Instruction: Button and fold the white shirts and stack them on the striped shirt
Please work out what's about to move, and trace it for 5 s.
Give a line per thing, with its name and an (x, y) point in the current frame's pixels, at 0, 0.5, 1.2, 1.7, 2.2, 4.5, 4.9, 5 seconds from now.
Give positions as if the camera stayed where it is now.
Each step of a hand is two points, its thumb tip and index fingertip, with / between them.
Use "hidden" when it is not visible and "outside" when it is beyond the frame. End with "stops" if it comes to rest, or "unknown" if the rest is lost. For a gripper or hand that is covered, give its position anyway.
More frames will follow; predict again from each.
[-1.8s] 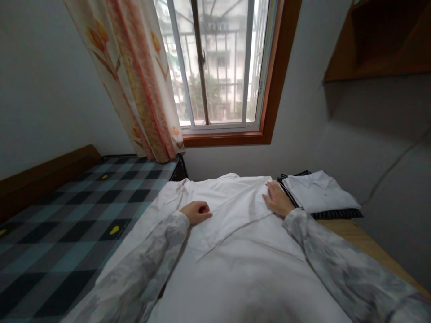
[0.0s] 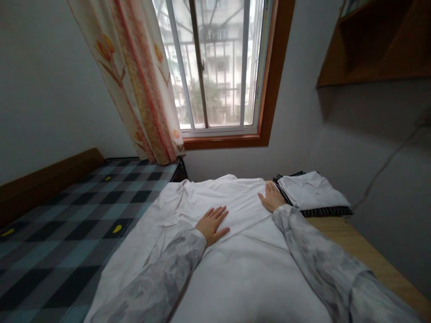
white shirt: (239, 224) (241, 227) (243, 234) (243, 228) (241, 236) (254, 235) (251, 237) (250, 236)
left hand: (229, 231)/(230, 213) (229, 231)/(231, 212) (223, 243)/(223, 220) (225, 233)/(222, 214) (202, 260)/(204, 235) (234, 213)/(231, 209) (226, 228)/(216, 220) (224, 224)/(215, 218)
right hand: (260, 194)/(266, 185) (264, 206)/(268, 195) (266, 237)/(263, 217) (268, 226)/(262, 210) (307, 260)/(298, 235) (259, 230)/(254, 217) (258, 233)/(253, 217) (256, 229)/(253, 218)

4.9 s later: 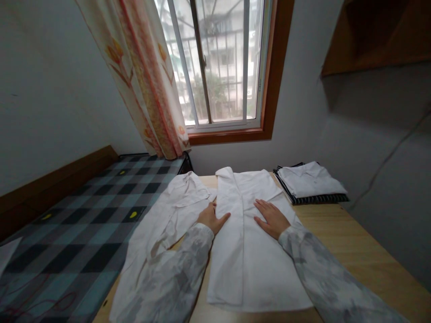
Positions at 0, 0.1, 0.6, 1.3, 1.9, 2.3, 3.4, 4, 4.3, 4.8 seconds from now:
white shirt: (249, 221) (248, 221) (248, 217) (245, 213) (249, 214) (252, 218) (253, 212) stops
left hand: (227, 213)/(218, 207) (225, 210)/(217, 205) (223, 211)/(217, 207) (222, 212)/(218, 208) (221, 209)/(217, 207) (220, 207)/(218, 203) (230, 225)/(229, 210) (232, 241)/(232, 214) (224, 281)/(233, 230) (215, 272)/(211, 270)
right hand: (256, 217)/(252, 204) (254, 214)/(252, 205) (227, 171)/(230, 166) (227, 166)/(228, 168) (231, 201)/(227, 190) (240, 198)/(238, 186) (235, 266)/(229, 253) (248, 275)/(237, 264) (247, 279)/(237, 271) (247, 277)/(238, 270)

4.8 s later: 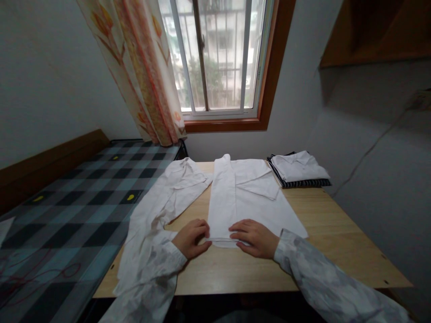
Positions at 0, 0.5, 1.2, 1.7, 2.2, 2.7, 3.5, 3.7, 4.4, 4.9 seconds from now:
white shirt: (248, 195) (247, 193) (249, 197) (247, 195) (244, 190) (244, 189) (245, 188) (246, 186) (244, 189) (243, 190)
left hand: (210, 242)/(206, 241) (209, 233)/(204, 238) (207, 231)/(210, 226) (208, 230)/(211, 226) (226, 220)/(225, 204) (225, 225)/(227, 217) (227, 222)/(222, 214) (226, 210)/(223, 213) (221, 227)/(231, 212) (232, 219)/(230, 218)
right hand: (239, 245)/(230, 241) (239, 238)/(234, 236) (244, 244)/(239, 230) (274, 235)/(267, 216) (267, 218)/(261, 202) (279, 204)/(284, 193) (288, 202)/(287, 202) (293, 198)/(290, 199) (284, 209)/(281, 209) (287, 207)/(291, 202)

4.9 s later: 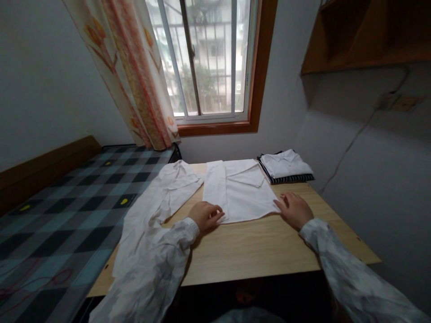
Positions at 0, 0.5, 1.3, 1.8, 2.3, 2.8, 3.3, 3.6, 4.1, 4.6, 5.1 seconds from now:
white shirt: (234, 188) (235, 187) (229, 185) (230, 187) (227, 189) (218, 198) (216, 198) (211, 199) (208, 202) (207, 201) (212, 201)
left hand: (224, 215)/(222, 215) (229, 229)/(231, 208) (238, 184)/(235, 198) (221, 189)/(219, 191) (207, 196)/(206, 196) (193, 204)/(185, 205) (189, 205)/(181, 207) (183, 201)/(175, 204) (177, 198)/(168, 200) (173, 200)/(164, 204) (175, 190)/(169, 193)
right hand: (275, 201)/(279, 197) (275, 204)/(270, 199) (240, 206)/(233, 203) (253, 183)/(252, 180) (247, 187)/(248, 178) (241, 206)/(242, 199) (258, 176)/(264, 173) (260, 183)/(259, 178) (260, 183)/(264, 183) (248, 170)/(251, 171) (265, 162)/(265, 163)

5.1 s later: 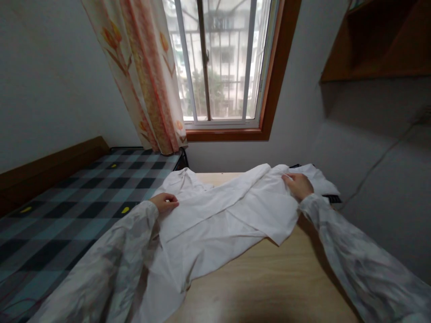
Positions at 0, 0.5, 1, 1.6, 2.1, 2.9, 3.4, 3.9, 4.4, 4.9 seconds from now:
white shirt: (222, 218) (241, 209) (242, 208) (241, 209) (241, 208) (238, 204) (234, 203) (240, 208) stops
left hand: (182, 204)/(175, 206) (201, 184)/(199, 183) (211, 232)/(209, 225) (201, 231)/(189, 235) (201, 220)/(190, 228) (195, 209)/(189, 216) (198, 207)/(190, 207) (196, 208)/(189, 209) (193, 206)/(189, 208) (193, 200)/(185, 203)
right hand: (283, 177)/(282, 177) (311, 199)/(310, 193) (313, 242)/(298, 227) (307, 234)/(296, 224) (306, 229)/(293, 223) (294, 211)/(291, 210) (286, 197)/(292, 199) (302, 217)/(304, 215) (295, 207)/(296, 205) (297, 194)/(303, 197)

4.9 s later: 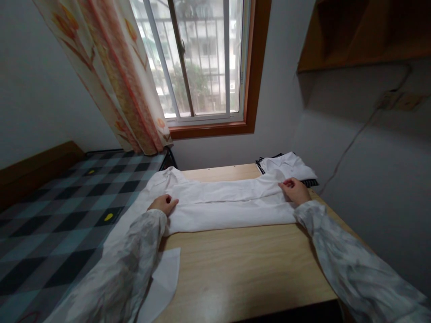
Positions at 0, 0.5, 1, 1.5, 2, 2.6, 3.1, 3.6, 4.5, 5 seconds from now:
white shirt: (229, 203) (232, 205) (242, 220) (238, 217) (240, 218) (239, 219) (237, 213) (237, 214) (242, 215) (245, 215)
left hand: (179, 200)/(171, 204) (178, 205)/(169, 208) (188, 203)/(176, 207) (185, 196)/(178, 202) (192, 214)/(187, 214) (195, 229)/(190, 225) (189, 214)/(187, 210) (185, 209)/(186, 200) (216, 223)/(216, 205) (208, 223)/(204, 206)
right hand: (279, 183)/(285, 185) (293, 197)/(293, 196) (309, 201)/(310, 201) (295, 194)/(298, 201) (293, 213)/(297, 210) (286, 225)/(288, 228) (283, 218)/(284, 221) (282, 221)/(281, 214) (283, 218)/(281, 199) (304, 198)/(306, 199)

